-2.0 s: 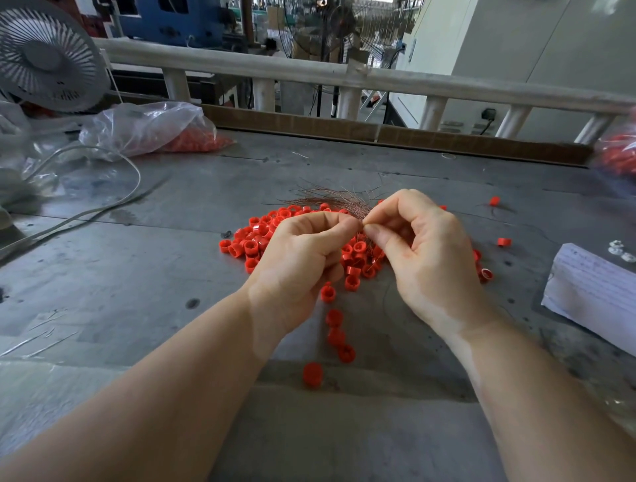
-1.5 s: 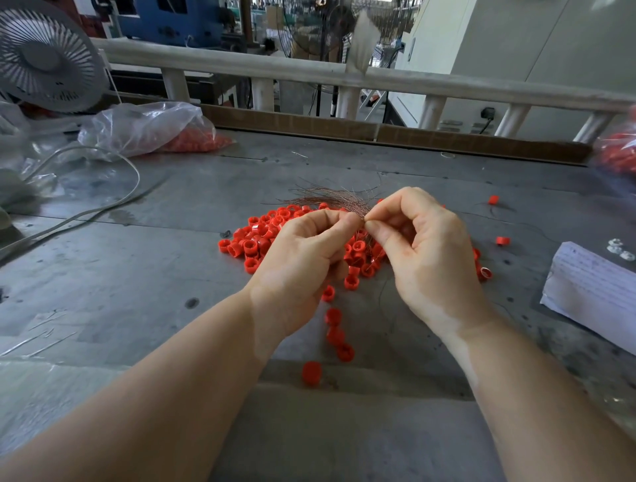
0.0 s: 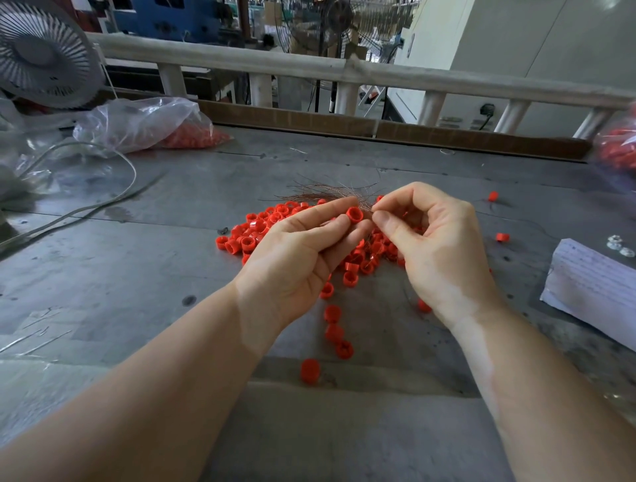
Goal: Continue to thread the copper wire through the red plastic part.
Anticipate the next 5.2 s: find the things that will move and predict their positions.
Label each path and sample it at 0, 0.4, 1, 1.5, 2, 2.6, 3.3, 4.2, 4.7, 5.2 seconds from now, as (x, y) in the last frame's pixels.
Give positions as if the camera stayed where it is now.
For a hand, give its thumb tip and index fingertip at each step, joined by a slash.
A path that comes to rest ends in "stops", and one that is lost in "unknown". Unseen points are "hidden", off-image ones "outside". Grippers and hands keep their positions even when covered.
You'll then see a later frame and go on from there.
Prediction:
thin twisted copper wire: (366, 211) (402, 282) stops
left hand: (348, 221)/(363, 200) (350, 220)/(362, 200) (348, 212)/(365, 198) (339, 201)/(366, 206) (341, 208)/(371, 203) (349, 214)/(368, 199) (353, 218)/(361, 195) (348, 214)/(366, 198) stops
right hand: (369, 210)/(370, 214) (381, 202)/(376, 202) (380, 204)/(373, 203) (374, 206)/(371, 207) (375, 207)/(372, 204) (371, 208)/(371, 205) (378, 203)/(377, 198) (378, 203)/(376, 201) (376, 202)/(374, 198) (365, 210)/(360, 204)

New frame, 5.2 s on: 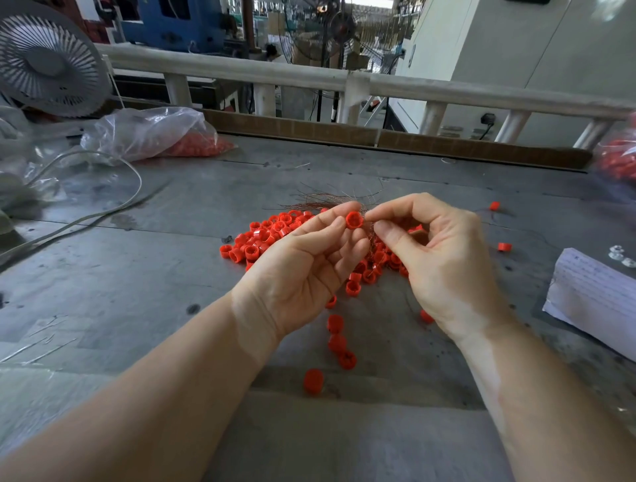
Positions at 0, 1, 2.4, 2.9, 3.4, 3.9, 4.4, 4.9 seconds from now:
thin twisted copper wire: (405, 294) (392, 289) (394, 289) (397, 289) (394, 287) (397, 289) (397, 288) (406, 292)
left hand: (350, 223)/(369, 207) (353, 226)/(373, 212) (354, 232)/(375, 212) stops

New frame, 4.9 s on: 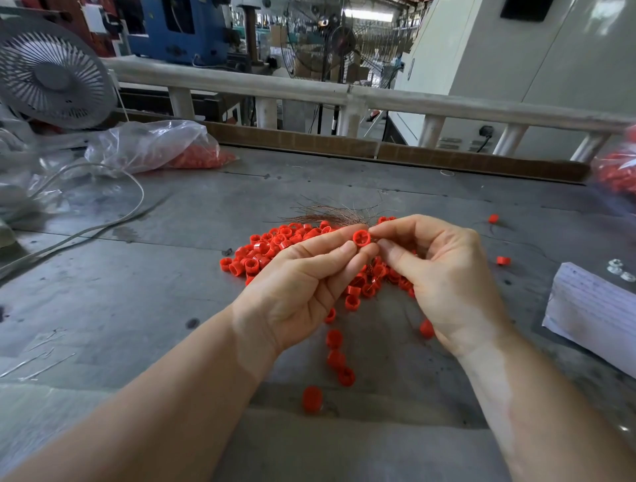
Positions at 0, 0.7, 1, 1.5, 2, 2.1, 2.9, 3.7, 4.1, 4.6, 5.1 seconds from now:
thin twisted copper wire: (404, 308) (406, 312) (407, 314) (408, 313) (406, 315) (406, 315) (387, 314) hidden hidden (352, 358) (350, 358)
left hand: (353, 252)/(372, 231) (359, 255)/(377, 237) (360, 256)/(370, 238) (363, 254)/(378, 235) (365, 240)/(380, 234) (366, 242)/(380, 237) (361, 238)/(377, 240) (353, 235)/(363, 240) (356, 237)/(369, 239) (362, 246)/(372, 239) (352, 240)/(364, 235)
right hand: (369, 240)/(367, 234) (367, 241)/(369, 233) (365, 246)/(364, 237) (367, 243)/(369, 233) (375, 244)/(368, 240) (376, 244)/(370, 240) (364, 240)/(381, 229) (360, 240)/(365, 229) (360, 241)/(359, 223) (364, 241)/(360, 225) (410, 275)/(406, 274)

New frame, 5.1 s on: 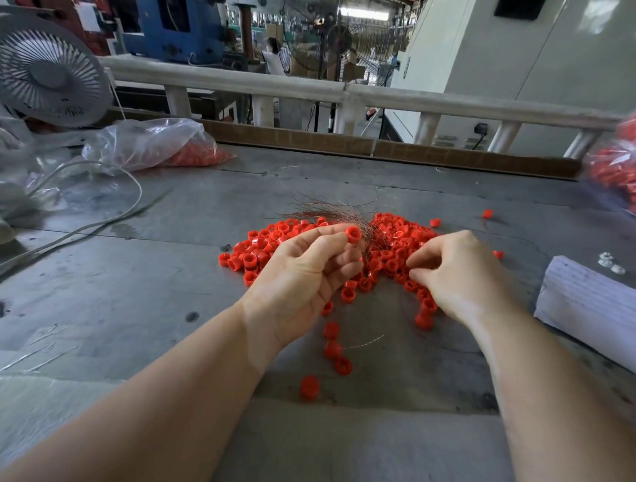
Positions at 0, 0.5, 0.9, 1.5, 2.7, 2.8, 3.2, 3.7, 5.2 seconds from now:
small red plastic insert: hidden hidden (388, 228) (386, 223) (369, 230) (366, 233) (360, 238) stops
left hand: (348, 233)/(360, 229) (357, 234)/(372, 228) (352, 232)/(366, 226) (354, 232)/(366, 228) (356, 233)/(375, 232) (355, 233)/(374, 232) (354, 235)/(373, 239) (356, 239)/(370, 237) (353, 239)/(362, 236)
right hand: (405, 269)/(401, 267) (393, 263)/(392, 266) (382, 234)/(393, 223) (373, 233)/(389, 213) (365, 235)/(357, 213) (362, 239)/(355, 218) (361, 238)/(348, 229) (364, 241)/(386, 205) (364, 242)/(374, 211)

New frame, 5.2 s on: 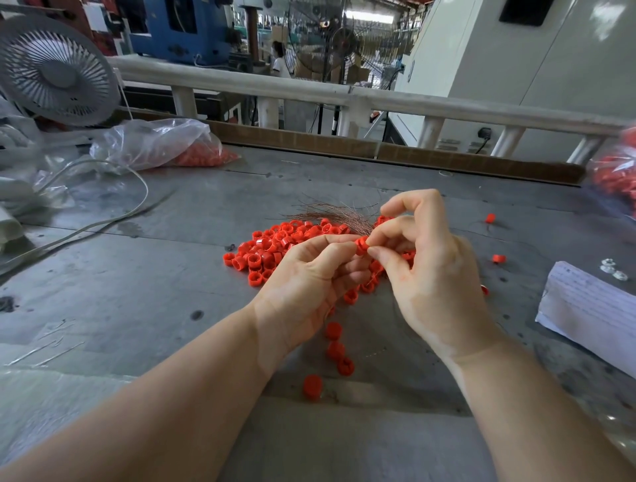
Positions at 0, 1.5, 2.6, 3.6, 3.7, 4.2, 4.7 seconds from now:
thin twisted copper wire: (354, 357) (353, 355) (336, 343) (325, 344) (328, 346) (353, 358) (352, 358)
right hand: (369, 245)/(380, 215) (376, 242)/(392, 218) (373, 239)/(385, 225) (373, 242)/(387, 220) (373, 241)/(388, 219) (366, 244)/(390, 221) (362, 241)/(370, 225)

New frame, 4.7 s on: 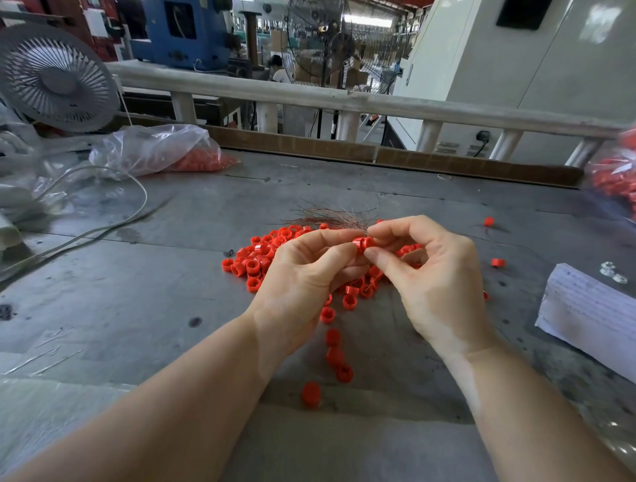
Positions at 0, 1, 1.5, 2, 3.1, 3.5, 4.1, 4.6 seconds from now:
thin twisted copper wire: (351, 364) (349, 364) (350, 362) (352, 360) (364, 350) (361, 349) (371, 358) (387, 338)
left hand: (357, 247)/(368, 238) (356, 248)/(369, 240) (353, 245)/(365, 239) (351, 244)/(362, 241) (356, 247)/(370, 251) stops
right hand: (360, 246)/(367, 231) (366, 246)/(361, 232) (366, 243)/(357, 235) (368, 241)/(358, 236) (362, 254)/(358, 239) (363, 254)/(359, 244) (356, 261)/(354, 244) (361, 251)/(362, 247)

